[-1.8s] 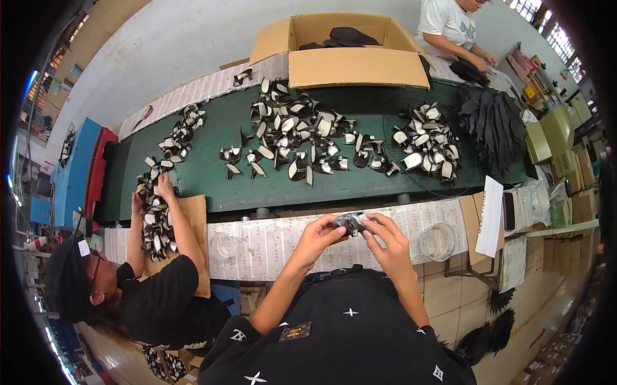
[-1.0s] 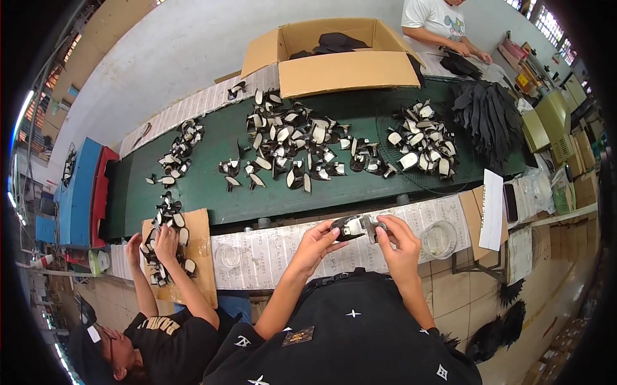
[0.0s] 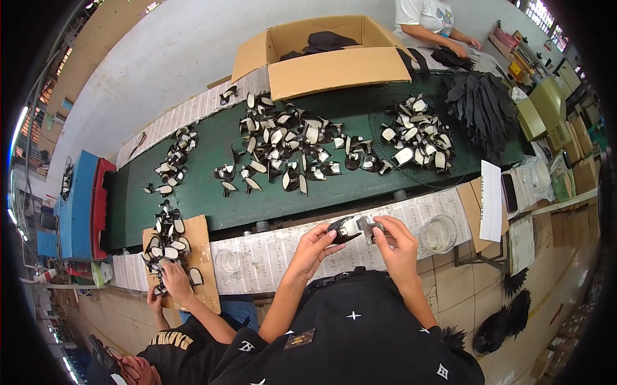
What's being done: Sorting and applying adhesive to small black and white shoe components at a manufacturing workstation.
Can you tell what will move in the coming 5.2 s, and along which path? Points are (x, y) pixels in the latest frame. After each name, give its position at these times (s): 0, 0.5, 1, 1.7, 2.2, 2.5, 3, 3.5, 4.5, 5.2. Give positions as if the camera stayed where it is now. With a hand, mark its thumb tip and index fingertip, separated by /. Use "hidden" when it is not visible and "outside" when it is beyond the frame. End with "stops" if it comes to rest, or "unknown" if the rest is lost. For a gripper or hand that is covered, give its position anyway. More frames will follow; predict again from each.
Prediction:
black and white shoe heel: (345, 229) (344, 228) (344, 228) (346, 228) (349, 231) (351, 231) (347, 228) (347, 237) hidden (330, 185)
small gray adhesive applicator: (368, 229) (360, 231) (359, 230) (371, 228) (362, 229) (368, 225) (366, 230) (388, 206) (377, 212) (379, 209)
left hand: (333, 232)/(339, 229) (333, 230)/(339, 228) (331, 228)/(339, 227) (334, 231)/(338, 230) (343, 235)/(345, 231) (342, 235)/(344, 232) (341, 231)/(344, 228) (351, 233)/(356, 223) (358, 166)/(346, 153) (314, 169)/(307, 165)
right hand: (377, 231)/(378, 219) (367, 237)/(368, 225) (368, 238)/(368, 226) (380, 232)/(381, 220) (368, 237)/(367, 224) (376, 232)/(376, 220) (378, 228)/(372, 222) (401, 205)/(395, 199) (389, 211)/(384, 206) (391, 207)/(386, 202)

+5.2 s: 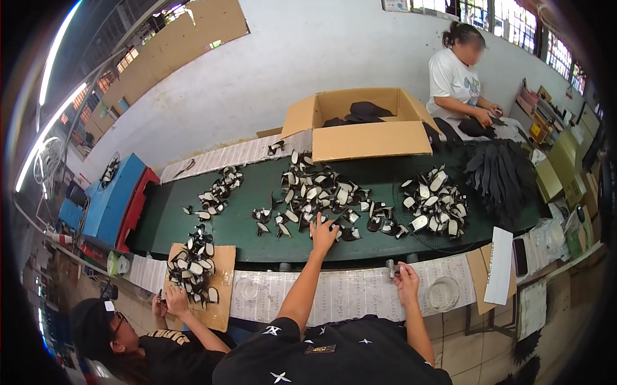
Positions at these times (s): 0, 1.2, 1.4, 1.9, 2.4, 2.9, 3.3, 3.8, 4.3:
black and white shoe heel: hidden (360, 284) (362, 277) (359, 267) (358, 271) (357, 276) stops
small gray adhesive applicator: (392, 269) (394, 271) (394, 271) (367, 272) (368, 281) (372, 281) (371, 274) (383, 274) (373, 283)
left hand: (340, 227)/(335, 222) (350, 282)/(357, 280) (356, 280)/(359, 273) (350, 271)/(356, 265) (350, 273)/(357, 268) (352, 278)/(355, 272) (353, 282)/(355, 276) (350, 280)/(354, 275) (348, 277)/(354, 275)
right hand: (403, 268)/(400, 263) (404, 271)/(401, 267) (404, 275)/(404, 267) (373, 286)/(374, 273) (379, 282)/(378, 272) (382, 286)/(382, 275) (373, 287)/(373, 276) (391, 282)/(393, 271) (381, 287)/(383, 274)

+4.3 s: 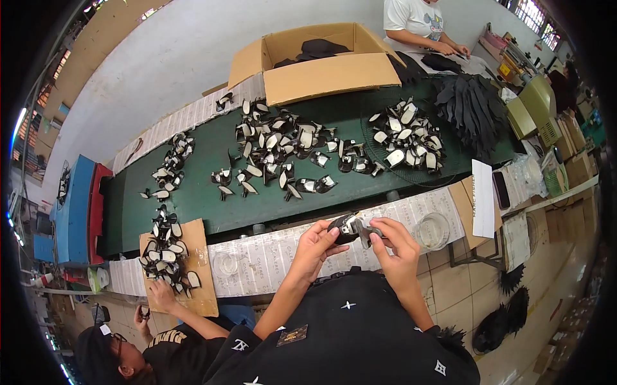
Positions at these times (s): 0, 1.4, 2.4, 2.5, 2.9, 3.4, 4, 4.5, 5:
black and white shoe heel: (344, 228) (349, 227) (353, 229) (356, 224) (353, 251) (362, 222) (351, 221) (358, 191) hidden
small gray adhesive applicator: (365, 233) (370, 227) (379, 226) (382, 218) (383, 221) (384, 225) (366, 231) (389, 234) (400, 230)
left hand: (334, 230)/(339, 226) (336, 228)/(340, 229) (342, 230)/(345, 226) (342, 227)/(347, 222) (351, 251)/(370, 231) (349, 227)/(353, 214) (342, 227)/(343, 219) (350, 192)/(355, 191) (321, 183)/(312, 171)
right hand: (375, 236)/(375, 221) (378, 237)/(380, 224) (395, 221)/(387, 213) (397, 215)/(390, 208) (379, 220)/(373, 215) (396, 225)/(392, 217) (372, 244)/(373, 231) (403, 233)/(396, 225) (412, 232)/(407, 223)

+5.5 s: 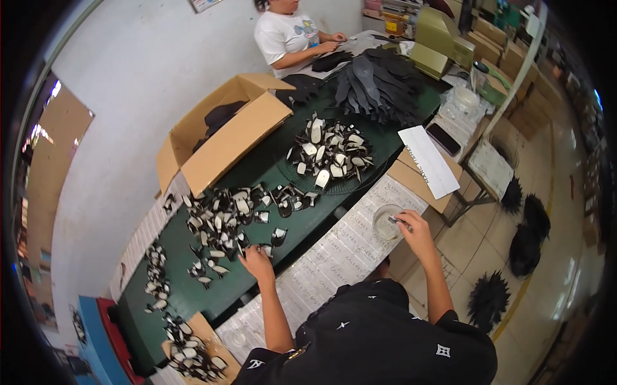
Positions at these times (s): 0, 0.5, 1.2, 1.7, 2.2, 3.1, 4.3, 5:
black and white shoe heel: (262, 250) (299, 259) (303, 269) (301, 269) (302, 269) (311, 266) (319, 273) (293, 277)
small gray adhesive applicator: (393, 219) (393, 220) (422, 221) (422, 224) (420, 221) (415, 225) (388, 233) (312, 284)
left hand: (261, 249)/(257, 247) (292, 261)/(296, 255) (301, 266)/(308, 262) (291, 264)/(304, 258) (296, 270)/(308, 261) (304, 270)/(310, 258) (317, 277)/(321, 270) (291, 284)/(294, 277)
right hand: (401, 225)/(399, 217) (400, 222)/(398, 215) (429, 218)/(427, 214) (427, 221)/(426, 216) (428, 224)/(428, 217) (425, 234)/(424, 227) (392, 231)/(377, 224) (324, 269)/(311, 271)

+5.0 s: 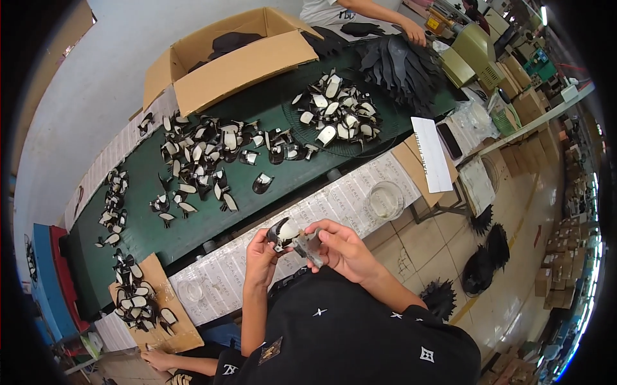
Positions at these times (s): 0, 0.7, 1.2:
small gray adhesive applicator: (308, 245) (310, 224) (302, 230)
right hand: (326, 232)/(309, 230) (323, 228)/(321, 215) (311, 233)/(309, 220)

